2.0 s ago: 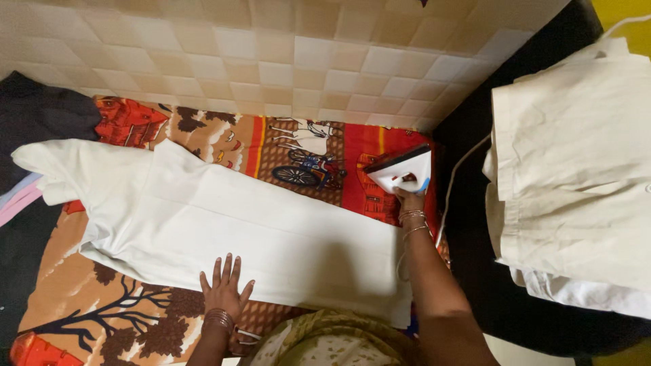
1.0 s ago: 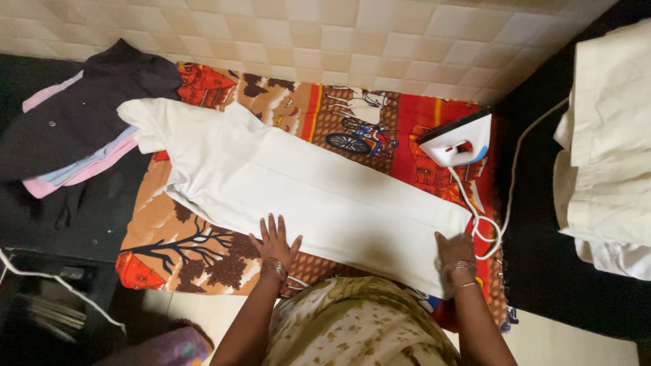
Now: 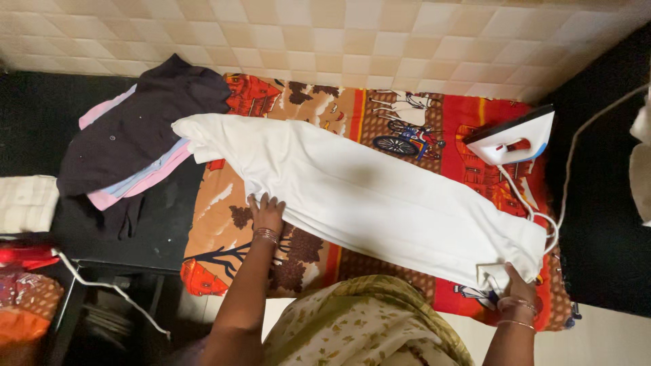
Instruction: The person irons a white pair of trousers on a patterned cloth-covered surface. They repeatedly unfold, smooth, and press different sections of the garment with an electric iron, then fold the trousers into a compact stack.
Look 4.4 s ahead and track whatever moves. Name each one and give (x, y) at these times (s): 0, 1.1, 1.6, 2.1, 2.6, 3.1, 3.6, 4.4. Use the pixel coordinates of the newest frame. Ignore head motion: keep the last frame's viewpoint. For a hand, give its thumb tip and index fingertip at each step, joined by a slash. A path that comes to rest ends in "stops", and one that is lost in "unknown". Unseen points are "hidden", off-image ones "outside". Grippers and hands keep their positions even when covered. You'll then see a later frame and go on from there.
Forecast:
white trousers: (356, 193) (327, 196) (312, 193) (358, 122) (344, 175) (369, 202) (371, 202) (351, 161)
left hand: (278, 208)/(283, 202) (348, 243)/(347, 234) (362, 209)/(364, 211) (277, 108)/(306, 88) (308, 219)/(311, 219) (317, 244)/(325, 244) (290, 173)/(295, 180) (210, 73)/(218, 74)
right hand: (511, 257)/(512, 265) (429, 189)/(434, 179) (415, 231)/(406, 224) (420, 230)/(454, 213) (433, 222)/(431, 221) (486, 239)/(481, 230) (501, 254)/(489, 244) (574, 231)/(557, 216)

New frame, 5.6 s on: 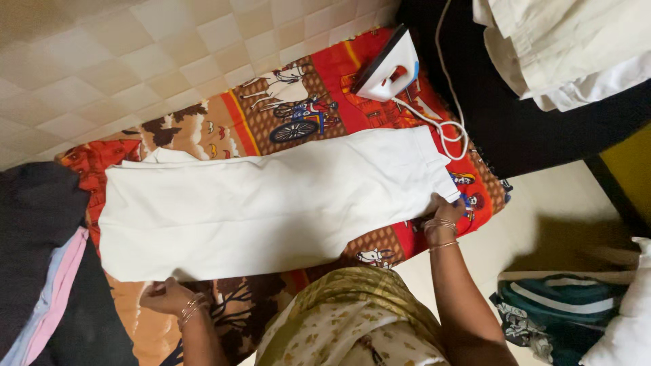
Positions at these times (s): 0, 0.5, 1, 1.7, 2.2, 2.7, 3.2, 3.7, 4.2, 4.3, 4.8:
white trousers: (275, 208) (282, 196) (282, 196) (280, 191) (283, 185) (289, 199) (293, 199) (310, 197) (306, 199) stops
left hand: (168, 273)/(151, 278) (321, 197)/(309, 172) (270, 185)/(245, 168) (272, 203)/(250, 186) (281, 204)/(258, 188) (351, 202)/(336, 186) (366, 208)/(346, 195) (382, 196)/(384, 182) (406, 206)/(410, 202) (404, 201)/(404, 195) (419, 185)/(400, 186)
right hand: (443, 187)/(457, 187) (336, 186)/(338, 161) (409, 156)/(438, 141) (384, 196)/(386, 185) (398, 159)/(411, 151) (388, 197)/(381, 190) (423, 185)/(419, 165) (412, 222)/(402, 206) (416, 188)/(424, 173) (414, 188)/(420, 175) (435, 164)/(420, 163)

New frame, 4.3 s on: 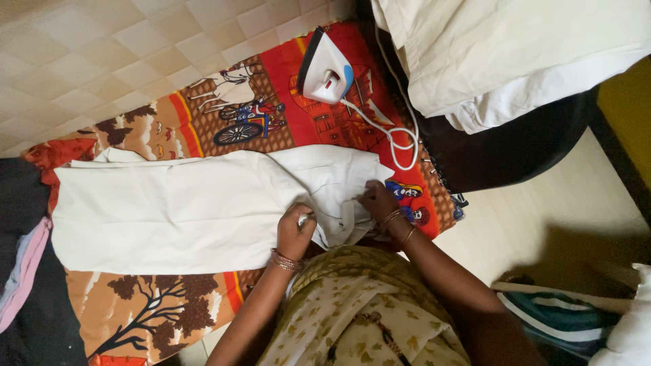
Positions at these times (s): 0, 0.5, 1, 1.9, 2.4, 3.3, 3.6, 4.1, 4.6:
left hand: (311, 217)/(312, 211) (355, 197)/(339, 196) (351, 189)/(344, 185) (326, 203)/(327, 176) (350, 173)/(330, 128) (259, 260)/(259, 237) (258, 270)/(262, 251) (285, 217)/(281, 199) (256, 213)/(240, 189)
right hand: (358, 199)/(368, 185) (364, 178)/(351, 175) (349, 170)/(336, 171) (349, 207)/(338, 186) (372, 200)/(370, 194) (362, 190)/(376, 181) (369, 189)/(378, 175) (282, 211)/(280, 184) (344, 163)/(353, 144)

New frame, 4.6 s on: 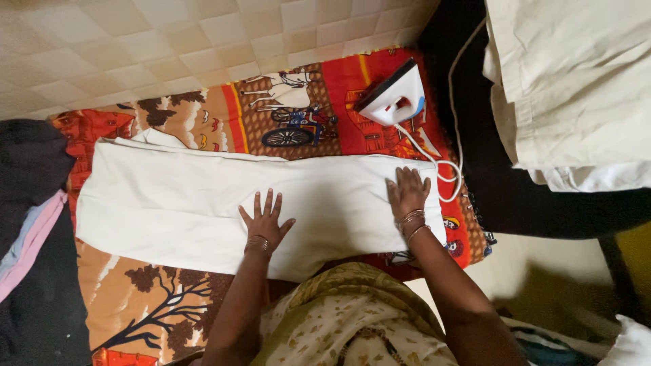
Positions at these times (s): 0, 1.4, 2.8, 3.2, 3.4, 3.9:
white and blue electric iron: (395, 97) (369, 215) (326, 215) (300, 200) (284, 212) (371, 186)
left hand: (294, 220)/(279, 193) (288, 229)/(275, 204) (242, 227)/(227, 204) (219, 220)/(197, 201) stops
right hand: (390, 182)/(401, 165) (394, 219)/(379, 195) (352, 215)/(342, 188) (329, 196)/(319, 172) (314, 214)/(301, 188) (394, 188)/(399, 164)

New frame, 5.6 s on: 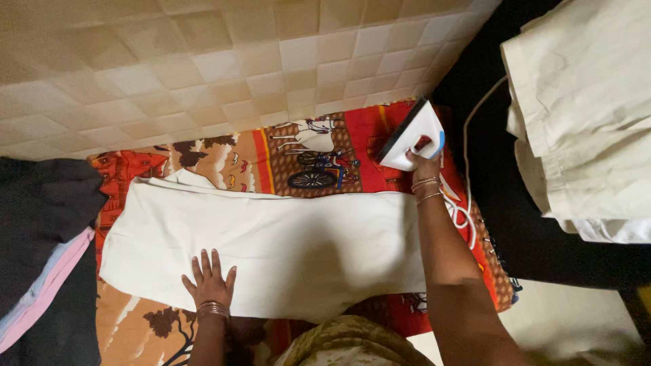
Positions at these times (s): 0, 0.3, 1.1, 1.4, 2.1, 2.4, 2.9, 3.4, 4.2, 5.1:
white trousers: (270, 252) (270, 252) (274, 249) (279, 244) (243, 245) (230, 237) (376, 233) (237, 221) (278, 261) (301, 269)
white and blue electric iron: (413, 137) (414, 149) (422, 155) stops
left hand: (235, 268)/(214, 249) (235, 269)/(213, 252) (235, 262)/(211, 246) (255, 255)/(232, 239) (272, 269)/(273, 262) (250, 235)/(253, 227) outside/(409, 330) outside (315, 339)/(318, 303) (285, 328)/(291, 318)
right hand: (408, 154)/(425, 138) (409, 166)/(420, 149) (435, 269)/(467, 264) (443, 258)/(439, 253) (327, 305)/(321, 283) (326, 346)/(308, 331) (295, 300)/(293, 265) (466, 274)/(452, 260) (459, 277)/(442, 267) (478, 264)/(498, 248)

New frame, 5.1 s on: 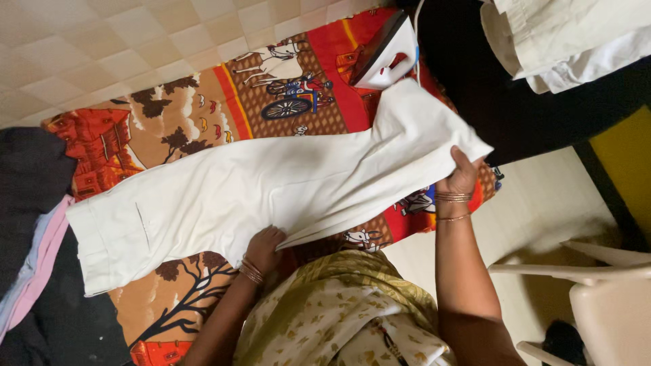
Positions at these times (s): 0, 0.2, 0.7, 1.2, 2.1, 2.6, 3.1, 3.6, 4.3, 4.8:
white trousers: (285, 191) (302, 189) (288, 190) (290, 189) (215, 201) (224, 203) (208, 201) (210, 206) (190, 180) (285, 166)
left hand: (280, 247)/(284, 237) (291, 249)/(292, 243) (296, 251)/(296, 243) (300, 249)/(299, 242) (106, 251)/(132, 223) (145, 215)/(143, 234) (83, 243)/(74, 245) (112, 235)/(102, 266) (37, 205)/(45, 201) (195, 220)/(182, 220)
right hand: (452, 152)/(470, 133) (473, 169)/(502, 149) (488, 159)/(473, 153) (517, 172)/(508, 163) (235, 216)/(218, 171) (345, 192)/(343, 184) (324, 193)/(323, 181) (305, 213)/(304, 194) (304, 139)/(298, 126) (395, 172)/(397, 162)

